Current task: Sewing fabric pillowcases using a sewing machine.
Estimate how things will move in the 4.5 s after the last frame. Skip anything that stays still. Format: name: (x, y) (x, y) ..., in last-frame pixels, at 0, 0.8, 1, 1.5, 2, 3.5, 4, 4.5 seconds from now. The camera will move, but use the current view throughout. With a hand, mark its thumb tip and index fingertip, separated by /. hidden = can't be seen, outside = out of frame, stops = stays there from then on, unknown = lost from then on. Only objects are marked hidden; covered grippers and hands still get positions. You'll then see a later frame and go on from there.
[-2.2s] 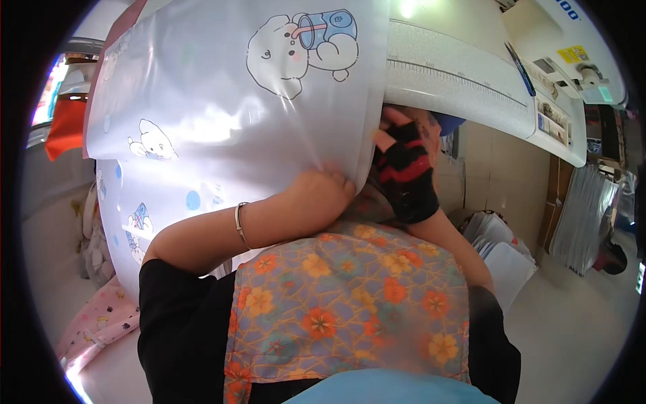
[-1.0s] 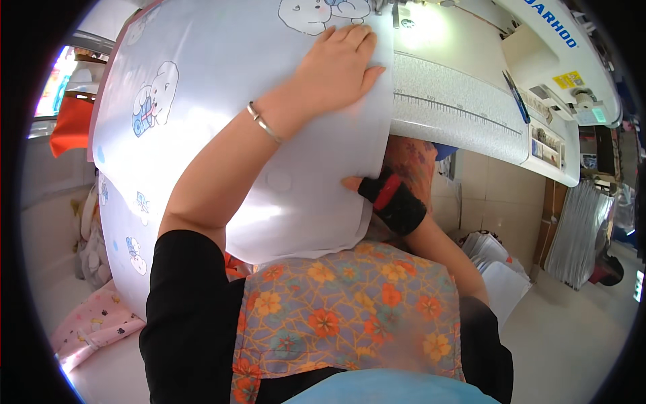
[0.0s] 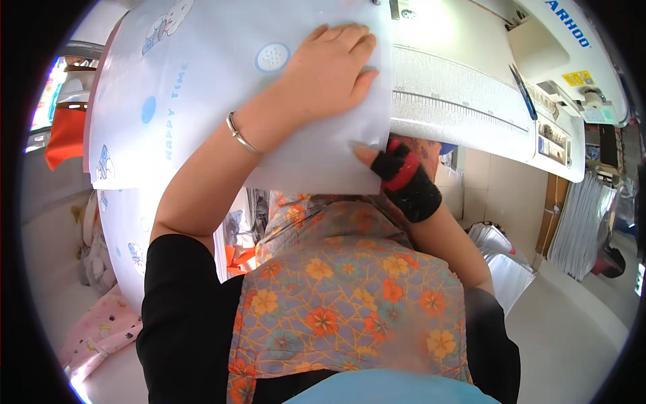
pale blue puppy-print pillowcase: (232, 76) (234, 87) (236, 80) (238, 78) (248, 72) (189, 51) (207, 85) (240, 159)
left hand: (369, 70)/(372, 38) (364, 85)/(370, 55) (369, 82)/(373, 53) (330, 132)/(344, 100) (197, 133)/(212, 88) (162, 114)/(171, 93) (235, 200)/(239, 193) (375, 72)/(376, 54)
right hand: (367, 144)/(375, 119) (360, 154)/(365, 145) (362, 156)/(368, 151) (380, 134)/(373, 144) (375, 136)/(371, 117) (367, 119)/(363, 89) (327, 176)/(322, 150) (333, 183)/(330, 167)

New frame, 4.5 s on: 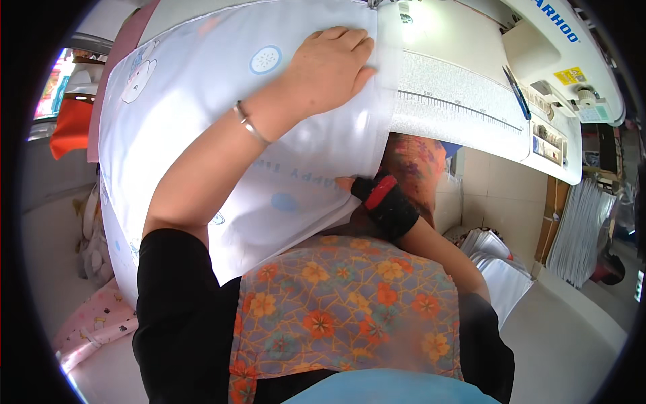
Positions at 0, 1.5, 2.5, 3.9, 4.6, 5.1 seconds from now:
pale blue puppy-print pillowcase: (242, 151) (236, 86) (227, 104) (249, 83) (246, 71) (249, 61)
left hand: (372, 72)/(373, 56) (376, 66)/(374, 35) (372, 86)/(369, 49) (336, 137)/(357, 93) (325, 127)/(360, 101) (166, 115)/(183, 83)
right hand: (331, 180)/(329, 165) (345, 177)/(340, 167) (353, 172)/(342, 143) (407, 141)/(411, 136) (394, 133)/(372, 116) (383, 116)/(362, 94)

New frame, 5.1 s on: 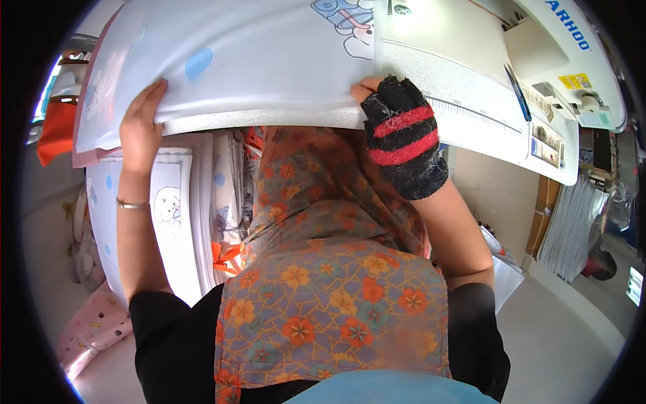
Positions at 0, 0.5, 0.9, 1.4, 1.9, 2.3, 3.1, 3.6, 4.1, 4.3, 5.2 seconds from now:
pale blue puppy-print pillowcase: (232, 56) (207, 25) (190, 21) (173, 52) (211, 103) (244, 139) (222, 85) (223, 87) (216, 79) (214, 74) (211, 67)
left hand: (147, 116)/(164, 81) (151, 58)/(171, 33) (155, 57)/(170, 36) (162, 128)/(168, 117) (339, 122)/(333, 113) (363, 27)/(363, 10) (369, 68)/(367, 40) (366, 85)/(370, 51) (376, 113)/(374, 61) (374, 93)/(369, 40) (366, 65)/(368, 27)
right hand: (378, 115)/(356, 91) (356, 67)/(356, 39) (351, 51)/(357, 19) (352, 144)/(346, 118) (330, 186)/(323, 167) (336, 158)/(330, 140) (309, 158)/(303, 138) (324, 196)/(315, 171) (334, 179)/(325, 161) (338, 194)/(335, 168) (366, 136)/(354, 105)

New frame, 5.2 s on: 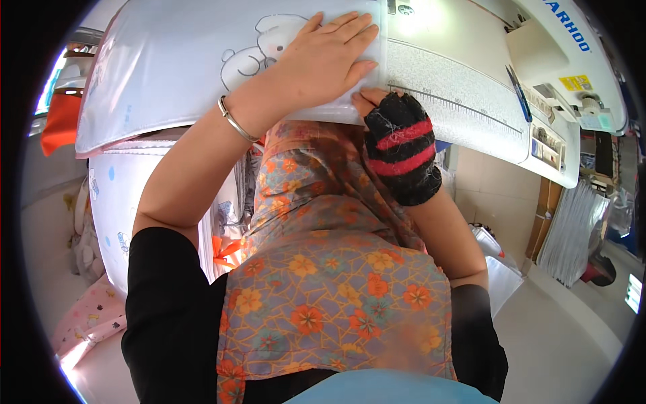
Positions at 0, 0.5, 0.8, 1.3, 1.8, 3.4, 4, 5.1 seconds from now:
pale blue puppy-print pillowcase: (217, 61) (213, 27) (206, 11) (149, 15) hidden hidden hidden hidden
pale blue puppy-print pillowcase: (123, 197) (123, 197) (123, 197) (123, 197) (123, 197) (150, 238) (130, 196) (205, 110)
left hand: (369, 63)/(372, 26) (356, 42)/(366, 20) (359, 25)/(362, 9) outside outside (174, 179)/(175, 178) (147, 53)/(146, 49) outside
right hand: (367, 132)/(356, 101) (353, 79)/(354, 43) (349, 51)/(359, 26) (357, 45)/(360, 20) (357, 43)/(351, 25) (392, 29)/(384, 15) (282, 130)/(273, 109) (276, 176)/(272, 147)

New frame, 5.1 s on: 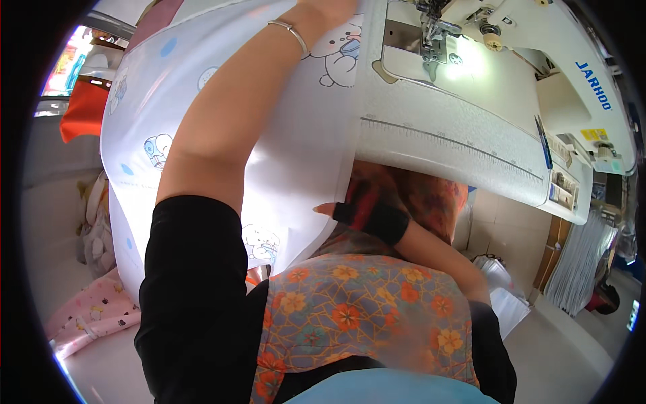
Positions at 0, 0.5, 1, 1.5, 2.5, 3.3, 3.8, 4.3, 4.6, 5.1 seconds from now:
pale blue puppy-print pillowcase: (262, 146) (203, 115) (264, 135) (250, 158) (321, 206) (319, 219) (237, 179) (300, 212) (306, 220) (339, 256)
left hand: outside outside outside (345, 17)/(343, 3) (426, 70)/(417, 43) (364, 96)/(367, 63) (269, 75)/(272, 47) (272, 73)/(272, 46) (313, 83)/(308, 62) (397, 126)/(405, 94)
right hand: (318, 211)/(314, 182) (314, 152)/(330, 122) (311, 146)/(327, 143) (322, 190)/(319, 158) (372, 250)/(363, 218) (363, 209)/(361, 182) (328, 163)/(323, 138) (360, 236)/(366, 182) (363, 218)/(358, 182) (362, 238)/(356, 208)

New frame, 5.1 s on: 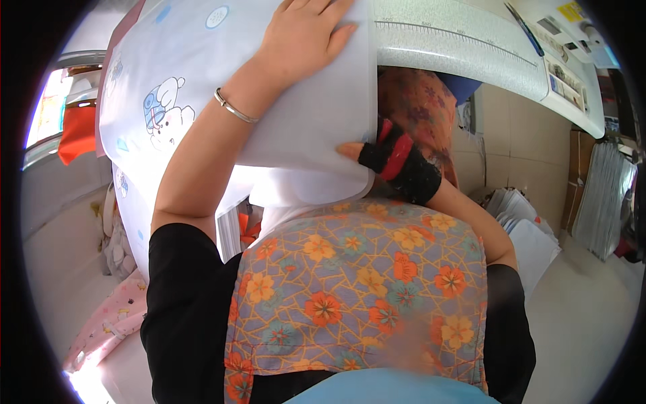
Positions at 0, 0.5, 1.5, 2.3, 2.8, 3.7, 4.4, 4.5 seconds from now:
pale blue puppy-print pillowcase: (237, 106) (232, 79) (229, 68) (228, 71) (223, 58) (230, 49) (231, 100) (232, 95)
left hand: (347, 26)/outside (356, 26)/(354, 3) (362, 2)/outside (355, 7)/outside outside outside (144, 165)/(155, 135) (125, 182)/(128, 152)
right hand: (339, 151)/(332, 124) (335, 148)/(331, 116) (338, 116)/(333, 107) (336, 123)/(331, 106) (344, 85)/(341, 76) (342, 83)/(337, 86) (386, 42)/(376, 32) (399, 47)/(391, 36)

